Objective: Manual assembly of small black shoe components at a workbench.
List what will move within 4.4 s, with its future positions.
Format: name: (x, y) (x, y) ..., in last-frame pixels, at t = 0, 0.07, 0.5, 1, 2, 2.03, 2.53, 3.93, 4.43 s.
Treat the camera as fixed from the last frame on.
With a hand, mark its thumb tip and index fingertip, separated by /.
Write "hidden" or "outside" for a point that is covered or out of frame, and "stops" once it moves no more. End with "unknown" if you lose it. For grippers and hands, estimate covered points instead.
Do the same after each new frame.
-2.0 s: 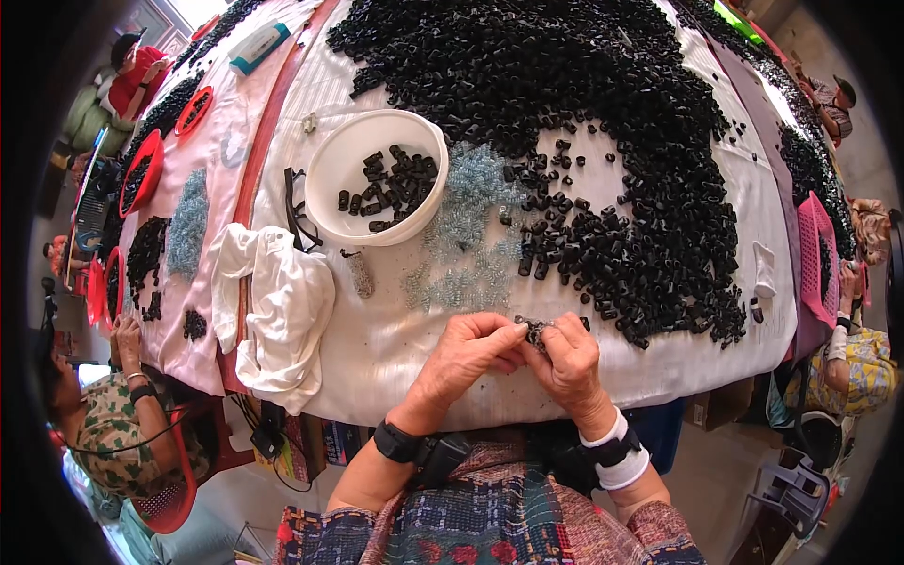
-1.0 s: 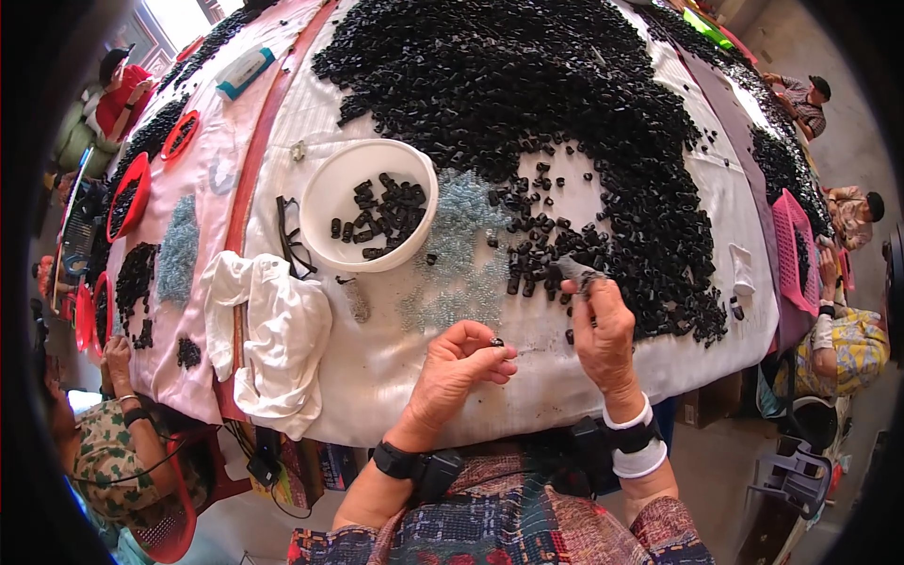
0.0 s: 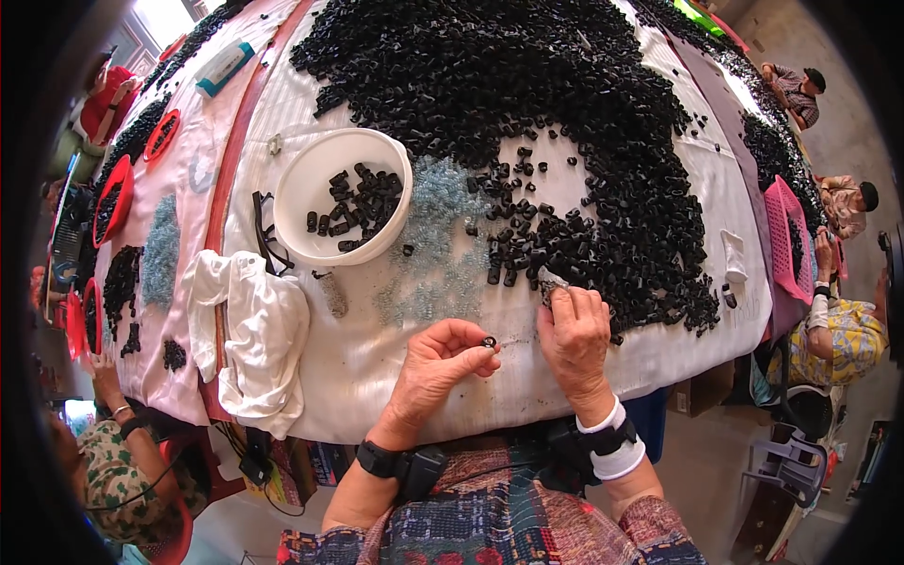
small black plastic cap: (489, 342) (489, 341) (487, 341) (489, 340) (515, 349) (514, 349) (511, 350) stops
small black plastic insert: hidden hidden (540, 317) (535, 324) (521, 340) (521, 340) (517, 343) stops
left hand: (485, 350)/(484, 337) (485, 350)/(484, 337) (485, 349)/(485, 338) (486, 348)/(485, 338) (512, 357)/(513, 346) (512, 358)/(512, 346) (509, 359)/(507, 347) (510, 350)/(510, 343) (503, 349)/(504, 343)
right hand: (550, 311)/(554, 295) (551, 310)/(554, 295) (561, 320)/(561, 304) (542, 324)/(538, 309) (527, 343)/(532, 328) (527, 342)/(533, 329) (523, 347)/(529, 335) (522, 337)/(531, 323) (526, 349)/(528, 338)

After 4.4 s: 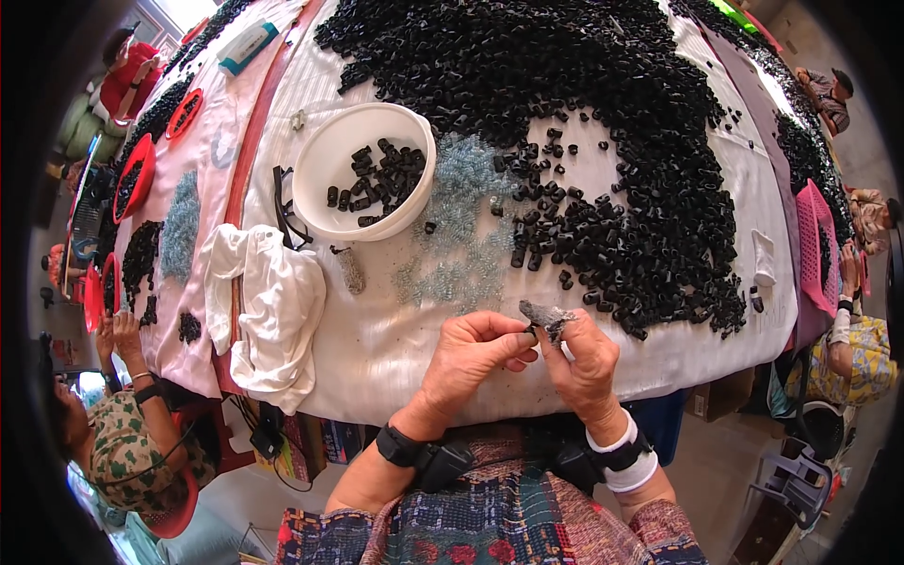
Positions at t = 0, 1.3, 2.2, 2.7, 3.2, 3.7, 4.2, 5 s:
left hand: (523, 336)/(525, 329) (526, 334)/(528, 335) (525, 338)/(526, 339) (522, 337)/(523, 338) (513, 325)/(516, 327) (386, 211)/(391, 211) (438, 247)/(427, 222) (479, 263)/(476, 255)
right hand: (546, 337)/(549, 326) (522, 348)/(545, 339) (521, 348)/(546, 347) (520, 347)/(540, 337) (525, 348)/(545, 326) (537, 338)/(553, 321) (526, 348)/(542, 346) (556, 335)/(562, 322)

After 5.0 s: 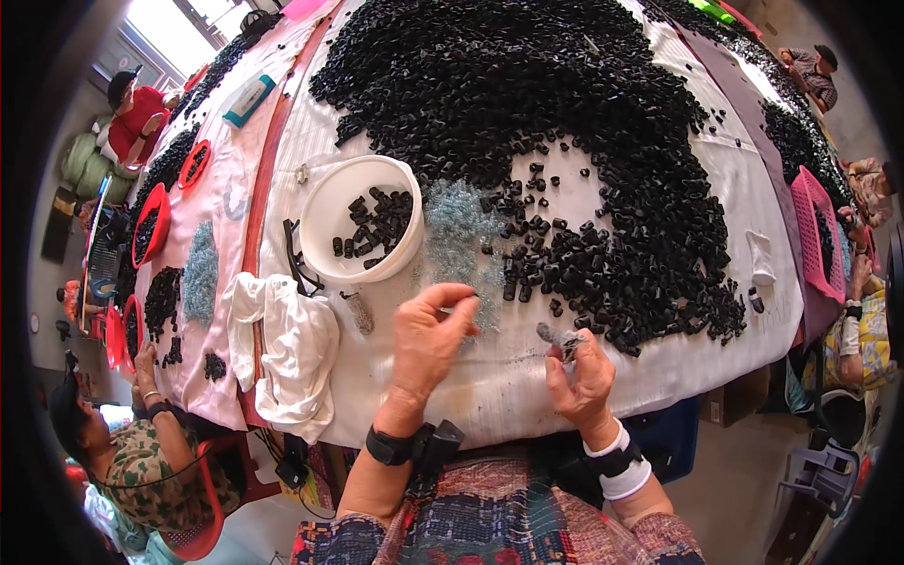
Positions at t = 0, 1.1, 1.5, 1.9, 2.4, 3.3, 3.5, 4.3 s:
small black plastic cap: (524, 294) (524, 294) (524, 294) (527, 303) (530, 314) (485, 340) (486, 344) (494, 336)
left hand: (472, 300)/(469, 291) (462, 330)/(467, 320) (490, 343)/(496, 336) (501, 352)/(509, 347) (504, 348)/(508, 341) (480, 344)/(488, 334) (487, 348)/(490, 340) (504, 339)/(500, 334)
right hand: (550, 360)/(554, 348) (506, 344)/(499, 328) (561, 328)/(558, 313) (538, 314)/(529, 294) (540, 324)/(536, 305) (535, 351)/(534, 339) (536, 348)/(536, 337) (529, 354)/(525, 338)

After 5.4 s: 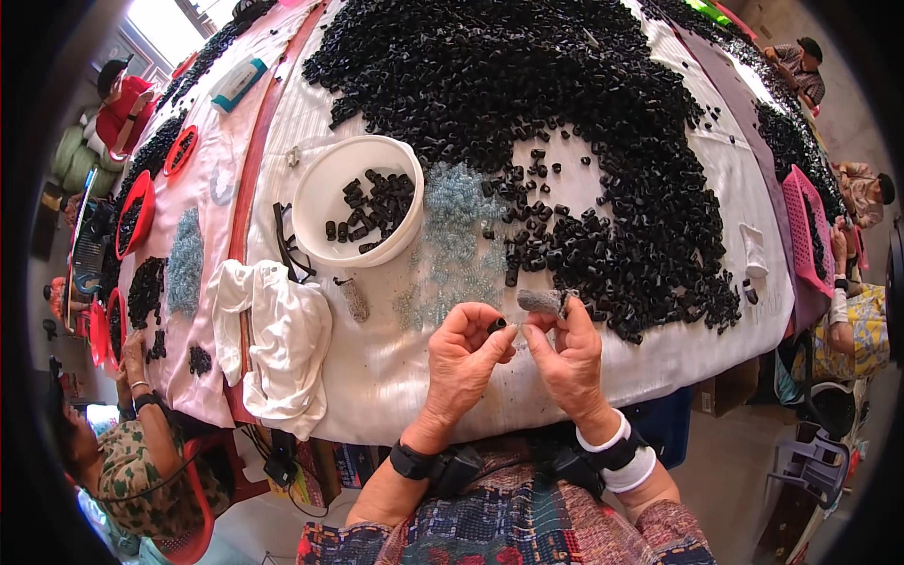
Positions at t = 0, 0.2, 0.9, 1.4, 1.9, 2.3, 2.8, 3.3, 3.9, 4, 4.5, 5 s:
small black plastic cap: (497, 325) (497, 321) (510, 337) (522, 337) (516, 339) (516, 340) (527, 343) (527, 343) (523, 346) (523, 347) hidden hidden
left hand: (509, 330)/(499, 320) (508, 328)/(499, 320) (515, 346)/(510, 325) (521, 348)/(521, 331) (516, 348)/(513, 336) (514, 348)/(514, 337) (526, 353)/(524, 339) (527, 355)/(524, 340) (525, 355)/(521, 344) (524, 355)/(521, 344) (521, 352)/(523, 346) (512, 347)/(515, 343)
right hand: (527, 329)/(536, 311) (537, 324)/(546, 301) (538, 344)/(537, 327) (555, 336)/(552, 320) (577, 333)/(571, 319) (565, 327)/(562, 314) (553, 335)/(550, 316) (547, 341)/(545, 328) (544, 352)/(545, 340) (542, 352)/(544, 342) (540, 353)/(539, 345) (509, 367)/(522, 335)

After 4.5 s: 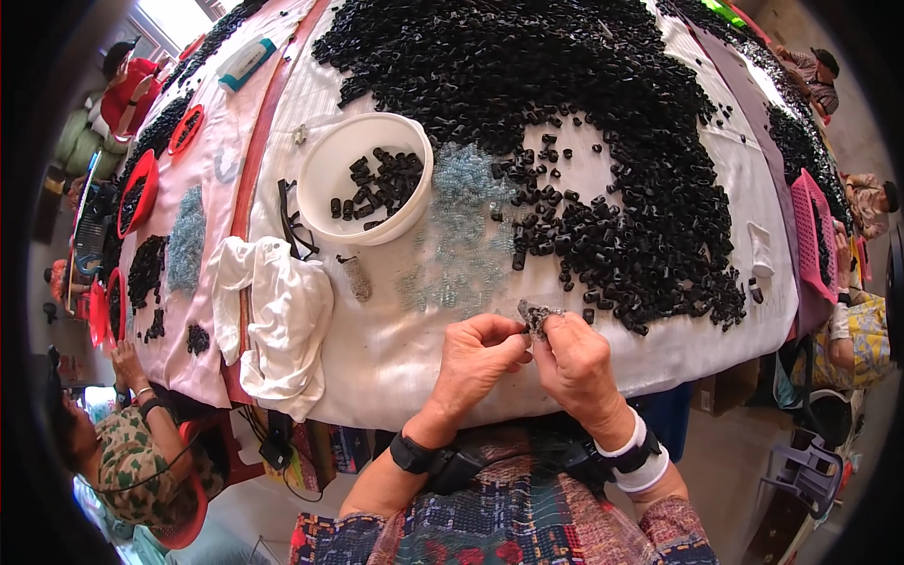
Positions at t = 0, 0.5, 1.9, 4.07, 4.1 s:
left hand: (525, 338)/(526, 332) (516, 332)/(519, 328) (513, 333)/(517, 334) (495, 329)/(500, 316) (492, 327)/(498, 315)
right hand: (544, 340)/(544, 331) (512, 353)/(526, 320) (515, 349)/(533, 338) (573, 322)/(577, 301) (571, 323)/(573, 303)

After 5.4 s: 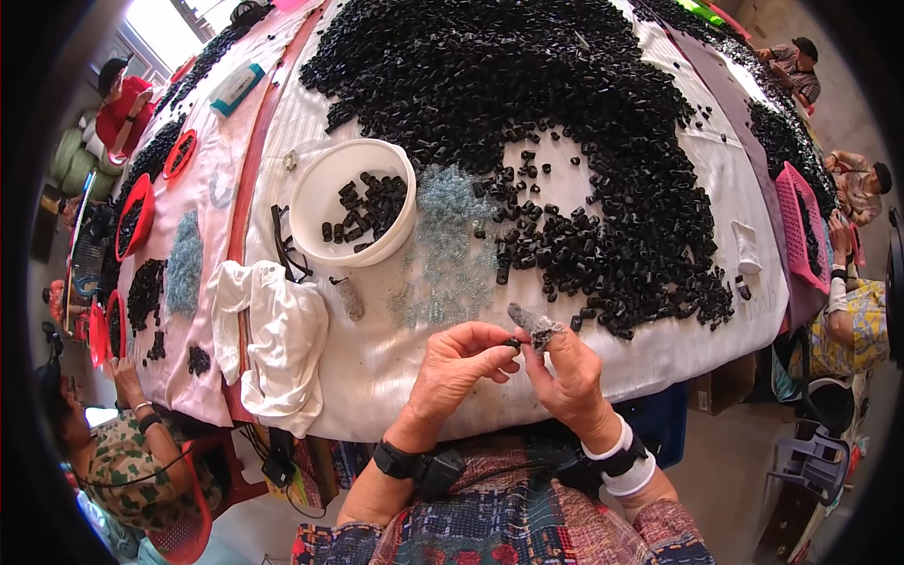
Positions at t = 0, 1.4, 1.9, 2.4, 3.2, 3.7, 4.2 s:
small black plastic insert: hidden (546, 322) (546, 322) (546, 322) (526, 339) stops
right hand: (535, 349)/(531, 329) (579, 329)/(575, 315) (565, 336)/(565, 324) (569, 333)/(569, 319) (533, 341)/(542, 319) (532, 343)/(539, 326) (534, 341)/(545, 339)

